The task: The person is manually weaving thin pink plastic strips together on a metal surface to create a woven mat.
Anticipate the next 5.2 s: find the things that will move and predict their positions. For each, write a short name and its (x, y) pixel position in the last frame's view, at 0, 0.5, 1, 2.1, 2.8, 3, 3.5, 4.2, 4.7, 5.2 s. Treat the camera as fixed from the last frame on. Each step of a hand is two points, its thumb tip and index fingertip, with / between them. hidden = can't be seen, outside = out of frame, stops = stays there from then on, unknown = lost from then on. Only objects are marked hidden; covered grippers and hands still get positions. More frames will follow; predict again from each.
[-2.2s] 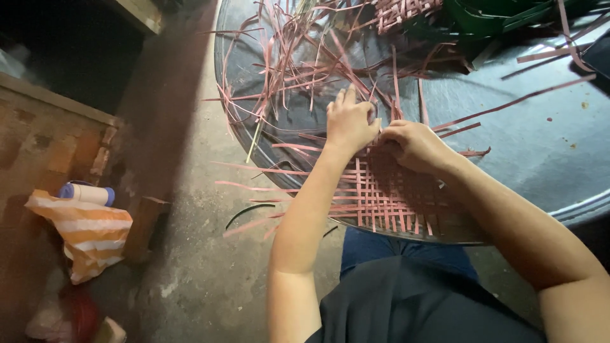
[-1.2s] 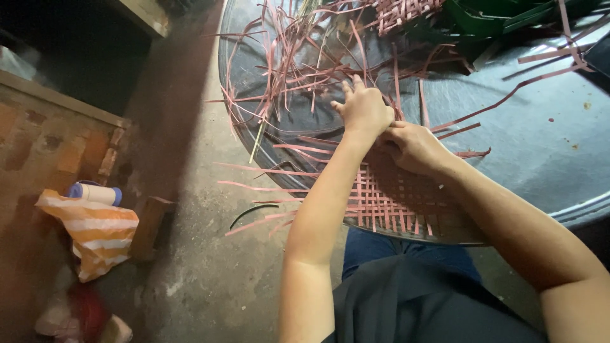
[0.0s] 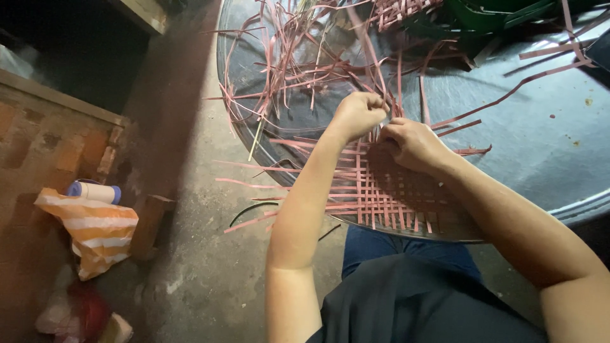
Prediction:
long pink plastic strip: (486, 107) (485, 106) (485, 104) (478, 114) (488, 124) (513, 124) (530, 125) (453, 137) (455, 139) (432, 139)
left hand: (383, 114)/(387, 109) (376, 136)/(378, 133) (364, 136)/(363, 134) (364, 144)/(374, 139) (365, 140)/(363, 139) (364, 140)/(362, 143) (363, 141)/(361, 144) (366, 141)/(360, 144) stops
right hand: (383, 146)/(381, 140) (386, 144)/(382, 139) (387, 145)/(378, 141) (386, 144)/(380, 141) (393, 143)/(380, 133) (425, 117)/(426, 118) (445, 138)/(441, 140) (451, 135)/(439, 138) (439, 139)/(430, 137) (426, 120)/(420, 113)

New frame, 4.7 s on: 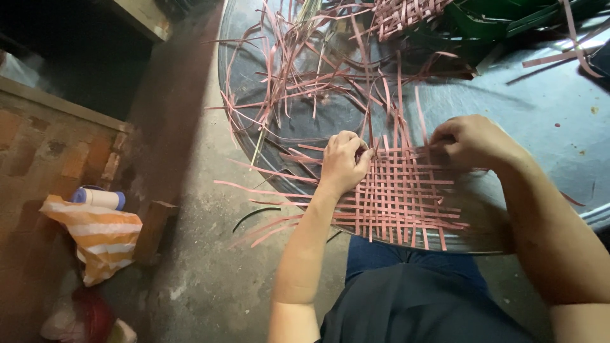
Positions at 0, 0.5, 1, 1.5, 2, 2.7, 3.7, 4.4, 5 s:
long pink plastic strip: (457, 149) (434, 149) (484, 145) (479, 135) (478, 135) (481, 135) (476, 132) stops
left hand: (369, 153)/(364, 153) (369, 154)/(365, 153) (359, 157)/(367, 152) (362, 135)/(367, 135) (375, 116)/(364, 111) (375, 113)/(360, 104) (377, 116)/(379, 106) (364, 156)/(363, 148) (350, 159)/(354, 154)
right hand: (442, 149)/(432, 147) (428, 131)/(422, 124) (381, 155)/(372, 150) (381, 156)/(375, 149) (379, 156)/(381, 154) (381, 156)/(375, 150) (381, 160)/(380, 152) (382, 157)/(373, 151) (384, 158)/(371, 151)

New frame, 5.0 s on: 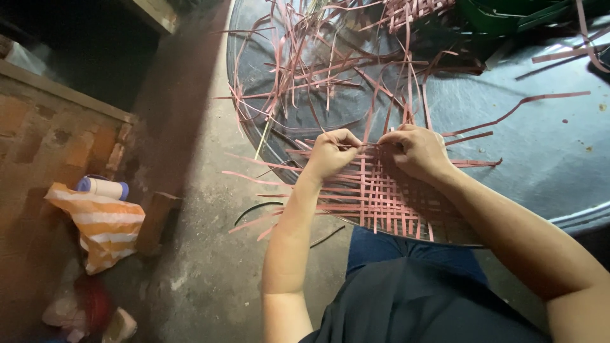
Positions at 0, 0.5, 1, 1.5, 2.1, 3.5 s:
long pink plastic strip: (481, 126) (483, 127) (483, 131) (483, 132) (381, 140) (412, 137)
left hand: (357, 151)/(361, 146) (365, 144)/(377, 138) (365, 140)/(362, 136) (368, 138)/(363, 142) (344, 138)/(341, 141) (394, 165)/(382, 137)
right hand: (391, 151)/(378, 144) (391, 151)/(377, 139) (390, 151)/(374, 138) (389, 146)/(376, 134) (384, 146)/(379, 134) (409, 157)/(419, 121)

